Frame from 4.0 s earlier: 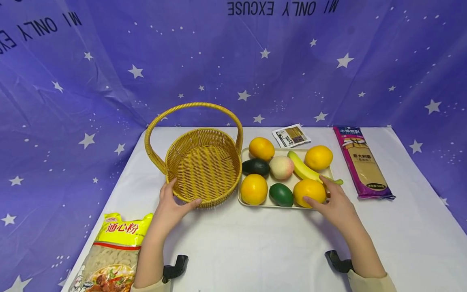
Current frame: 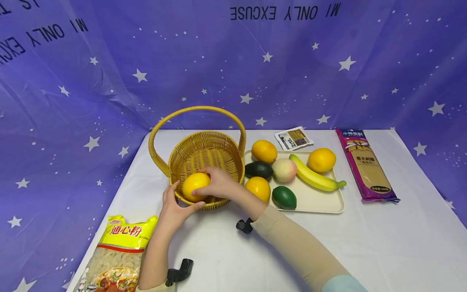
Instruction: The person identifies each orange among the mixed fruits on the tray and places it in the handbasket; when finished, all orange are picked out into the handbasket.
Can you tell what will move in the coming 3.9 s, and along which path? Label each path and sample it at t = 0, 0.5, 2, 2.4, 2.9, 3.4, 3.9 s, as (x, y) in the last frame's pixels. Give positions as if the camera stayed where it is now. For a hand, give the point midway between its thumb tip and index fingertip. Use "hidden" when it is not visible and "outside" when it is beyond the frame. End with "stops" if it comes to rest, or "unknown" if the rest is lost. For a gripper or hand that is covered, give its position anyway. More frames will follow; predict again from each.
right hand: (193, 183) (194, 185) (236, 153) (288, 136) (331, 136) (333, 149) (327, 152)

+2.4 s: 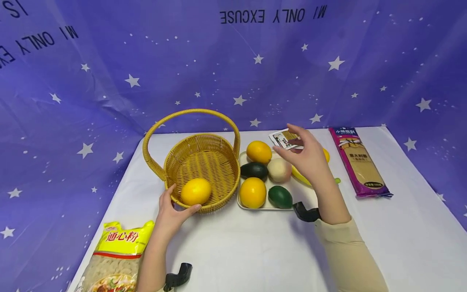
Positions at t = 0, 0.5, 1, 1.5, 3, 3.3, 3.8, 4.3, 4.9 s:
orange: (325, 156) (325, 156) (325, 156) (314, 159) (299, 150) (285, 150) (252, 158) (229, 166) (213, 167)
right hand: (280, 135) (322, 134) (326, 147) (320, 150) (305, 143) (290, 143) (254, 152) (228, 161) (211, 162)

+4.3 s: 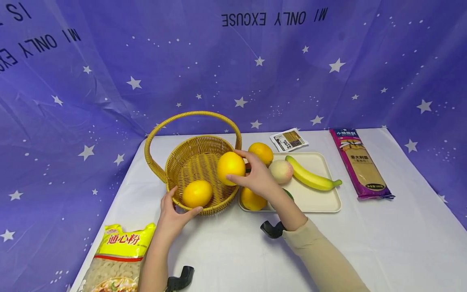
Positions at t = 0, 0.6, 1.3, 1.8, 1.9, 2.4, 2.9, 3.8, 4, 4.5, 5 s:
orange: (231, 168) (215, 168) stops
right hand: (229, 163) (213, 163) (208, 162) (208, 162) (208, 163) (207, 164) (212, 160) (242, 144) (254, 148) (260, 175) (254, 186)

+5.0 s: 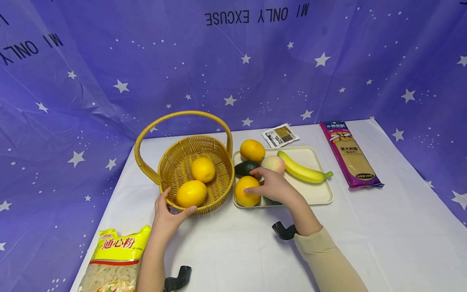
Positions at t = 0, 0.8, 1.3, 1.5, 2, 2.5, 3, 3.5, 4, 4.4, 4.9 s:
orange: (247, 191) (243, 192) (249, 182) (249, 178) (226, 178) (212, 180) (209, 182) (209, 183) (210, 184) (212, 187) (212, 187)
right hand: (246, 182) (239, 189) (245, 179) (245, 175) (222, 175) (208, 177) (206, 181) (206, 182) (209, 181) (216, 170) (238, 143)

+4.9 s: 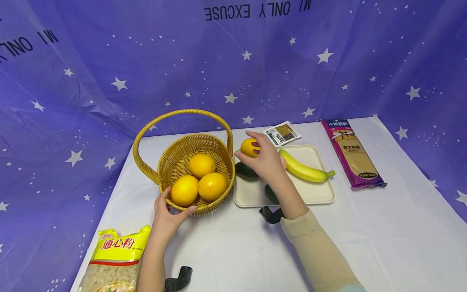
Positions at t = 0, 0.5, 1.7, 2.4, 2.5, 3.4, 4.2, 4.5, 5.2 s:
orange: (250, 148) (249, 149) (251, 150) (248, 144) (248, 142) (216, 154) (178, 163) (175, 162) (171, 165)
right hand: (239, 142) (247, 134) (249, 147) (247, 141) (247, 139) (212, 151) (174, 160) (172, 159) (170, 163)

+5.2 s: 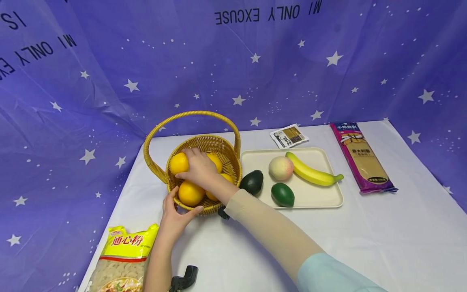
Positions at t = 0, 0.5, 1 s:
orange: (180, 165) (191, 157) (193, 161)
right hand: (178, 163) (184, 162) (189, 154)

